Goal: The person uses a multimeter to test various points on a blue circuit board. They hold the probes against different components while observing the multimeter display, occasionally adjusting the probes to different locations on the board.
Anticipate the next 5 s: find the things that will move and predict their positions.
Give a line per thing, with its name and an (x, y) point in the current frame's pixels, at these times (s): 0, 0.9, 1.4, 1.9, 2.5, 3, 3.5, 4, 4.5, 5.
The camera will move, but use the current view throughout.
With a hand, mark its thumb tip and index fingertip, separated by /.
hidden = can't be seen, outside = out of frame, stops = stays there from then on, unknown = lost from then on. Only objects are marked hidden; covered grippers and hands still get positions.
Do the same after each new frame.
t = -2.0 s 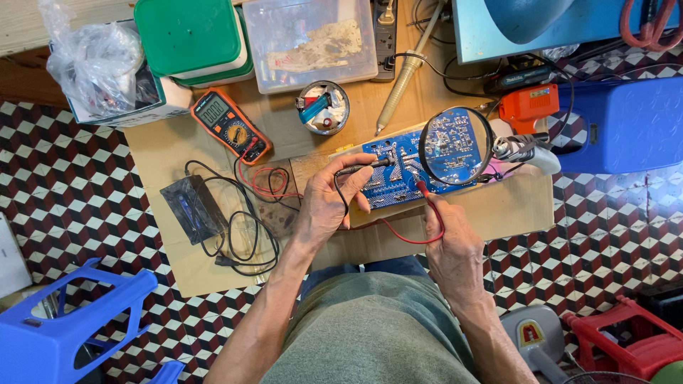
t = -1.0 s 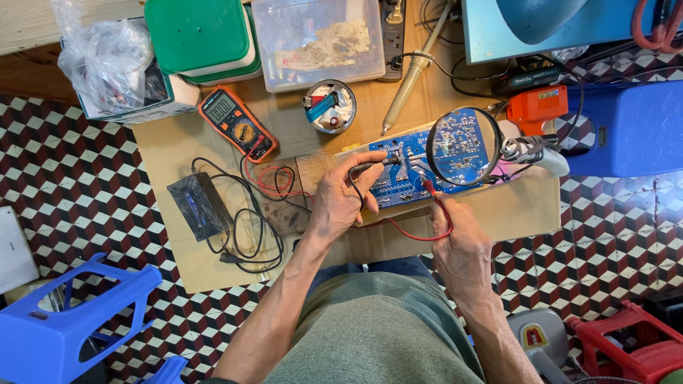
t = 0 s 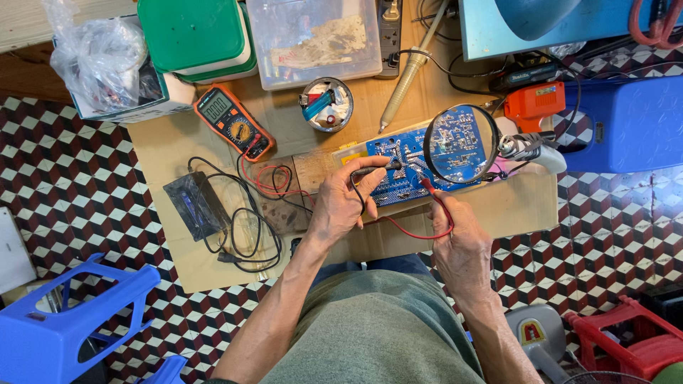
black multimeter probe: (381, 167) (379, 167) (379, 160) (378, 160) (370, 158) (367, 158) (281, 194) (263, 185) stops
left hand: (381, 173)/(387, 164) (380, 172)/(385, 164) (382, 166)/(385, 156) (382, 165)/(386, 155) (370, 166)/(374, 156) (367, 165)/(372, 154) (270, 206)/(275, 189) (237, 151)/(229, 145) (240, 143)/(230, 138) (237, 145)/(234, 140)

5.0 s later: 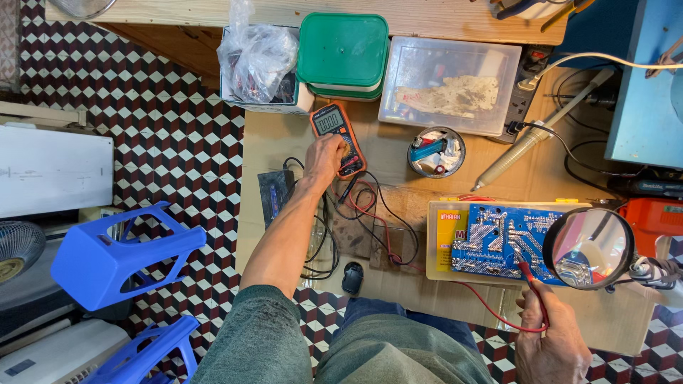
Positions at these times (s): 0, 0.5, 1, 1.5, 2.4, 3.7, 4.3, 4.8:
black multimeter probe: (347, 191) (347, 191) (345, 177) (444, 212) (483, 215) (482, 214) (493, 223) (496, 223)
red multimeter probe: (527, 273) (525, 268) (528, 261) stops
left hand: (341, 152)/(340, 146) (336, 161)/(337, 156) (349, 184)/(342, 178) (457, 219)/(456, 206) (494, 222)/(496, 213) (494, 221)/(494, 212) (506, 229)/(507, 217) (509, 230)/(509, 219)
right hand: (531, 297)/(535, 282) (529, 293)/(535, 276) (529, 288)/(536, 273) (524, 284)/(531, 267) (526, 283)/(533, 264) (528, 283)/(534, 265) (529, 285)/(535, 270) (528, 288)/(535, 272)

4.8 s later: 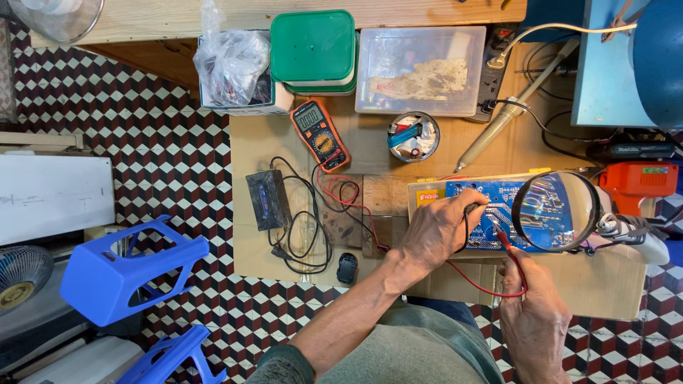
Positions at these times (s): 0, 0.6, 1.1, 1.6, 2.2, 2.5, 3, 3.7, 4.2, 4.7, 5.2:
left hand: (483, 211)/(482, 200) (484, 210)/(482, 200) (485, 208)/(483, 201) (485, 209)/(482, 200) (484, 208)/(482, 200) (486, 208)/(483, 199) (472, 200)/(470, 190) (476, 203)/(473, 194) (482, 206)/(479, 196) stops
right hand: (509, 266)/(515, 251) (511, 265)/(517, 249) (509, 265)/(514, 251) (509, 265)/(515, 250) (506, 263)/(513, 247) (509, 264)/(514, 249) (502, 259)/(506, 239) (501, 260)/(506, 242) (508, 261)/(512, 246) stops

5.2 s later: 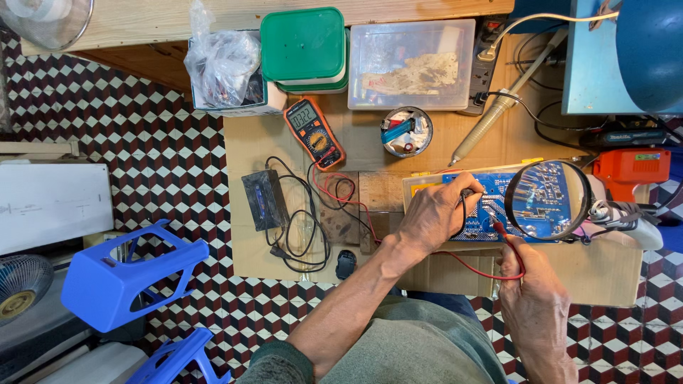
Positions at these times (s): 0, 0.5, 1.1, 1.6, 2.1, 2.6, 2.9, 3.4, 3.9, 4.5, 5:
black multimeter probe: (470, 193) (470, 193) (469, 192) (464, 192) (460, 189) (457, 189) (455, 189) (454, 190) (455, 191) (453, 190) (465, 180)
red multimeter probe: (502, 230) (502, 230) (501, 230) (497, 231) (495, 228) (493, 230) (492, 231) (490, 235) (489, 231) (492, 232) (531, 239)
left hand: (480, 197)/(477, 188) (480, 198)/(477, 188) (480, 198)/(477, 188) (476, 198)/(473, 188) (471, 192)/(468, 184) (469, 193)/(464, 184) (468, 193)/(464, 185) (465, 196)/(461, 186) (467, 195)/(462, 185) (467, 194)/(461, 186) (475, 184)/(473, 175)
right hand: (507, 253)/(511, 237) (508, 254)/(511, 238) (505, 254)/(511, 238) (507, 254)/(507, 237) (501, 250)/(505, 233) (497, 252)/(500, 234) (495, 250)/(499, 233) (493, 253)/(498, 237) (493, 251)/(497, 235) (494, 254)/(500, 237) (537, 263)/(539, 249)

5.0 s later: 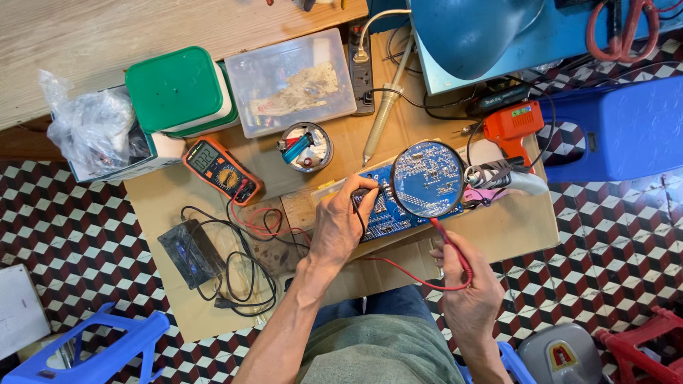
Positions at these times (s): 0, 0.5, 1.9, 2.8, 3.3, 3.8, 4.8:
red multimeter probe: (440, 227) (465, 202) (457, 194) (433, 202) (435, 195) (443, 197) (435, 193)
right hand: (449, 249)/(449, 234) (470, 219)/(475, 208) (469, 214)/(471, 202) (452, 222)/(449, 212) (453, 216)/(453, 205) (462, 217)/(461, 207) (455, 214)/(453, 204)

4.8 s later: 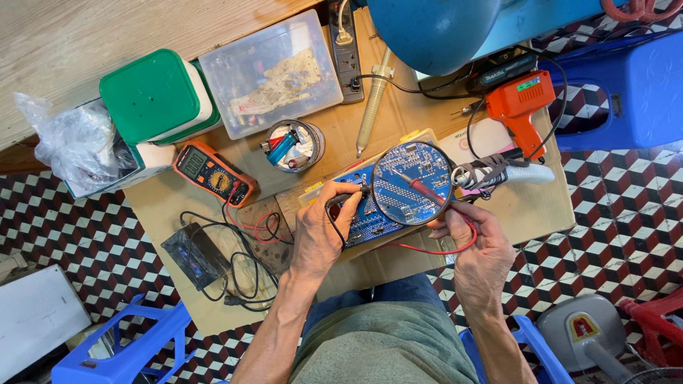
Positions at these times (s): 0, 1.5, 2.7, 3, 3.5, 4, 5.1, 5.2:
red multimeter probe: (429, 193) (423, 194) (430, 183) (428, 184) (426, 183) stops
right hand: (451, 216)/(450, 204) (445, 217)/(444, 205) (451, 209)/(451, 196) (449, 208)/(449, 195) (448, 205)/(449, 196) (450, 202)/(448, 193) stops

